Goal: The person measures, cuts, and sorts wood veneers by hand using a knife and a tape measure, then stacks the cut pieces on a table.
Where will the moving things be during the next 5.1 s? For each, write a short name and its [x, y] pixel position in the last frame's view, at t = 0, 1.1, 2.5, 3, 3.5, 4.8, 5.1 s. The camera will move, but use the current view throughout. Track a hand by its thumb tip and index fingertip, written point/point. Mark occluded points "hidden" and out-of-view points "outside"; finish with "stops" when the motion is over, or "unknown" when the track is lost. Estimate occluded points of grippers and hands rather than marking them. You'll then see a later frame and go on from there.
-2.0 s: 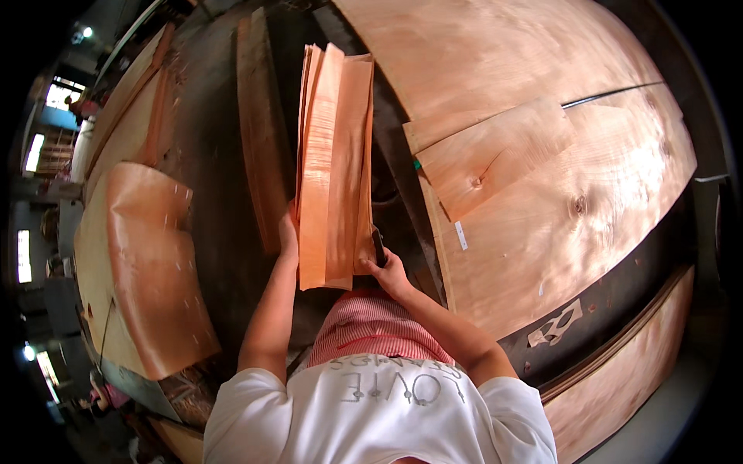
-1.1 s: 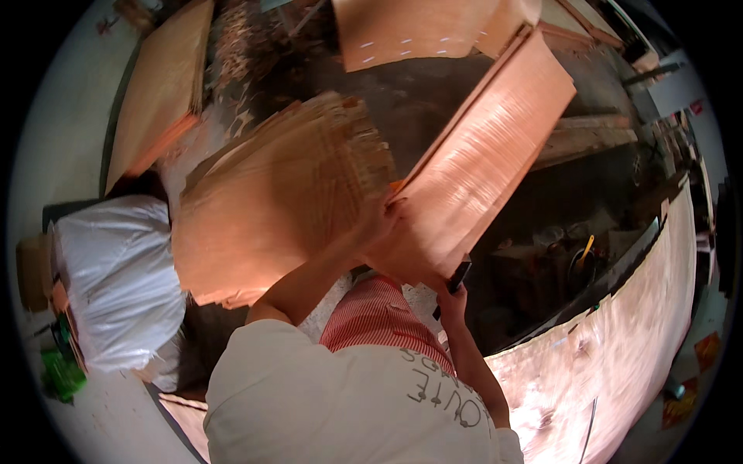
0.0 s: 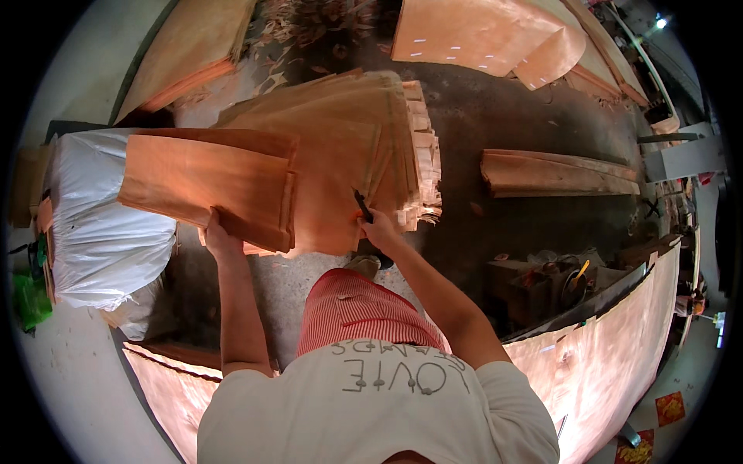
bundle of veneer strips: [211, 186] [311, 154] hidden hidden hidden hidden hidden
black utility knife: [365, 209] [457, 267] [417, 414] [394, 422] [406, 416] outside outside
rectangular veneer strip with a knot: [569, 374] [569, 374] [569, 374] [571, 372] [560, 406] outside outside
left hand: [214, 208]/[211, 203] [324, 160]/[330, 160] [555, 357]/[571, 352] [566, 338]/[568, 335] [548, 386]/[548, 378] outside outside
right hand: [362, 217]/[357, 213] [446, 273]/[445, 268] [415, 409]/[416, 406] [392, 417]/[395, 415] [404, 414]/[407, 411] outside outside

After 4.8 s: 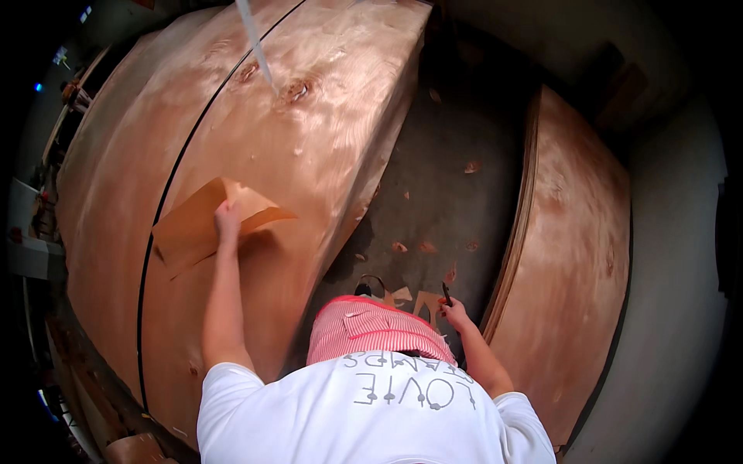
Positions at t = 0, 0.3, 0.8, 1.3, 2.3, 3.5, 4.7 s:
black utility knife: [447, 296] [448, 233] [422, 122] [372, 78] [327, 79] [322, 90] [320, 67]
rectangular veneer strip with a knot: [221, 220] [282, 138] [321, 134] [333, 132] [325, 135] [297, 131] [298, 135]
left hand: [236, 203]/[237, 206] [322, 160]/[320, 162] [301, 189]/[295, 194] [306, 146]/[285, 138] [310, 147]/[289, 139] [294, 117]/[278, 115] [296, 115]/[277, 118]
right hand: [441, 305]/[437, 302] [443, 242]/[439, 240] [422, 129]/[418, 128] [380, 77]/[373, 74] [329, 84]/[327, 85] [325, 89]/[321, 90] [322, 61]/[319, 76]

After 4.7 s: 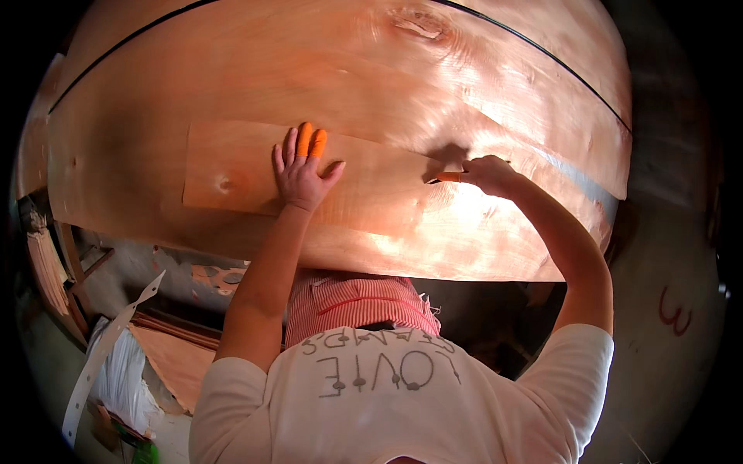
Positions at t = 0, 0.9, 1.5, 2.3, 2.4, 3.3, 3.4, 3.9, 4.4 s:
black utility knife: [459, 175] [417, 156] [446, 211] [403, 268] [397, 277] hidden [88, 428] [452, 158] [422, 291]
rectangular veneer strip with a knot: [304, 176] [304, 176] [304, 176] [272, 191] [272, 191] [191, 141] stops
short piece of white tape: hidden hidden hidden hidden hidden hidden hidden [343, 172] [407, 280]
left hand: [339, 162]/[322, 134] [365, 172]/[370, 150] [358, 174]/[366, 150] [293, 171]/[293, 155] [260, 166]/[258, 165] [158, 186]/[147, 173] [164, 186]/[153, 173] [206, 156]/[205, 139] [407, 289]/[412, 279]
right hand: [474, 175]/[438, 177] [421, 168]/[422, 161] [440, 214]/[449, 196] [410, 269]/[412, 251] [399, 279]/[401, 259] [83, 431]/[80, 408] [69, 396]/[73, 378] [440, 130]/[420, 113] [409, 292]/[429, 264]

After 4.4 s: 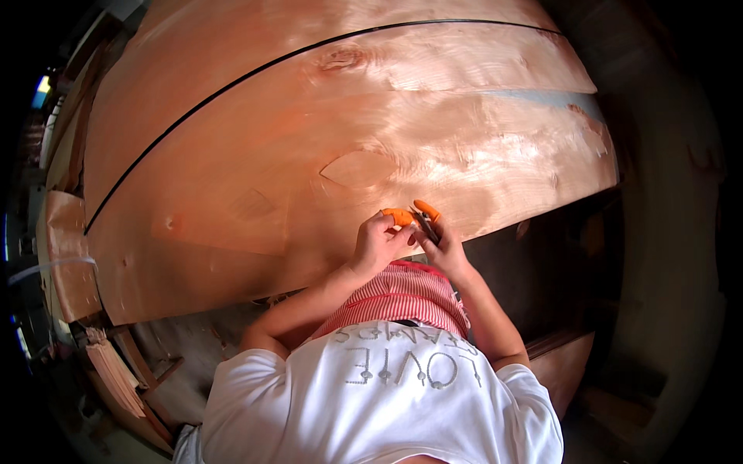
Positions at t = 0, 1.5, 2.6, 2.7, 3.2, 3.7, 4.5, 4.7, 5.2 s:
black utility knife: [427, 229] [413, 178] [410, 170] [401, 165] [382, 156] [378, 162] [394, 199] [396, 202] [408, 184]
short piece of white tape: [409, 224] [397, 176] [395, 168] [388, 168] [361, 153] [355, 154] [376, 193] [383, 210] [388, 184]
left hand: [411, 230]/[412, 221] [399, 204]/[392, 173] [368, 194]/[360, 168] [367, 194]/[359, 168] [368, 193]/[360, 167] [353, 178]/[351, 167] [359, 199]/[360, 187] [376, 213]/[374, 194] [355, 198]/[347, 182]
right hand: [416, 234]/[420, 203] [404, 184]/[405, 192] [396, 179]/[395, 184] [388, 174]/[388, 179] [367, 159]/[367, 166] [364, 166]/[366, 173] [382, 198]/[379, 203] [384, 202]/[382, 208] [397, 190]/[396, 194]

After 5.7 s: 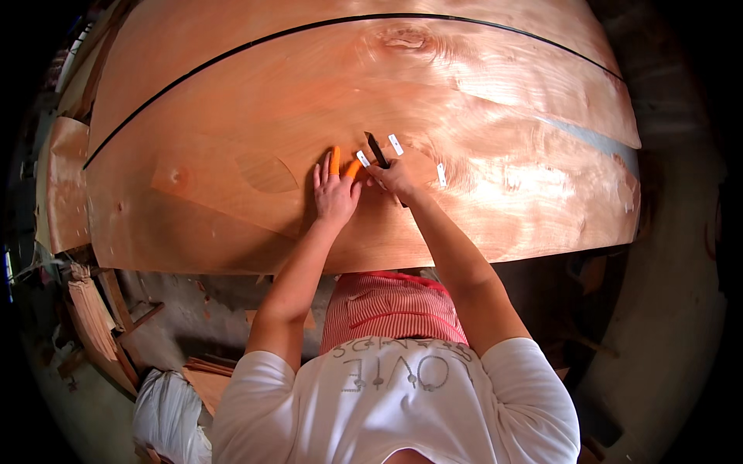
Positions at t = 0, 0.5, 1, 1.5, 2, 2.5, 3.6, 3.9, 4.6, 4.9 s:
black utility knife: [382, 161] [393, 184] [411, 170] [397, 203] [384, 246] [416, 366] [320, 334] [279, 316] [152, 274] [141, 247]
rectangular veneer strip with a knot: [234, 180] [234, 180] [234, 180] [234, 180] [234, 180] [234, 180] [177, 243] [155, 300] [127, 314] [109, 274]
short piece of white tape: [363, 160] [370, 173] [390, 175] [377, 209] [361, 245] hidden hidden hidden hidden hidden
left hand: [357, 184]/[353, 165] [354, 184]/[359, 169] [356, 182]/[358, 169] [368, 198]/[371, 193] [351, 236]/[345, 231] [280, 265]/[266, 246] [183, 256]/[182, 254] [154, 310]/[153, 307] [116, 306]/[116, 303] [100, 263]/[101, 264]
right hand: [369, 168]/[370, 174] [376, 181]/[375, 186] [401, 185]/[403, 189] [382, 218]/[385, 221] [367, 252]/[368, 257] [408, 374]/[421, 379] [311, 331]/[311, 330] [272, 315]/[272, 314] [152, 284]/[154, 280] [138, 255]/[144, 255]

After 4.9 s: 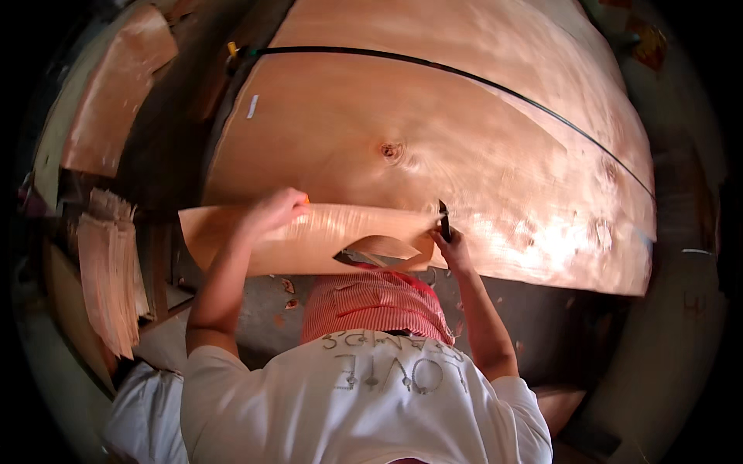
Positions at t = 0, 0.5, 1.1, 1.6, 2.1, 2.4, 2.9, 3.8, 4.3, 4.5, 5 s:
black utility knife: [445, 224] [433, 176] [393, 172] [424, 166] [399, 141] [421, 178] [437, 149] [417, 166] [421, 185] [412, 164] [413, 163]
rectangular veneer strip with a knot: [311, 238] [326, 162] [327, 156] [327, 158] [327, 158] [327, 158] [327, 158] [327, 158] [331, 130] [371, 52] [404, 18]
left hand: [307, 212]/[298, 213] [330, 129]/[329, 119] [357, 150]/[352, 130] [374, 153]/[360, 130] [375, 155]/[360, 130] [377, 155]/[361, 130] [372, 156]/[358, 132] [367, 155]/[353, 120] [316, 110]/[314, 109] [360, 17]/[357, 14] [384, 195]/[391, 164]
right hand: [432, 232]/[433, 236] [420, 182]/[422, 186] [399, 187]/[400, 167] [436, 171]/[411, 165] [410, 143]/[381, 146] [439, 192]/[426, 177] [432, 159]/[434, 155] [414, 163]/[407, 167] stops

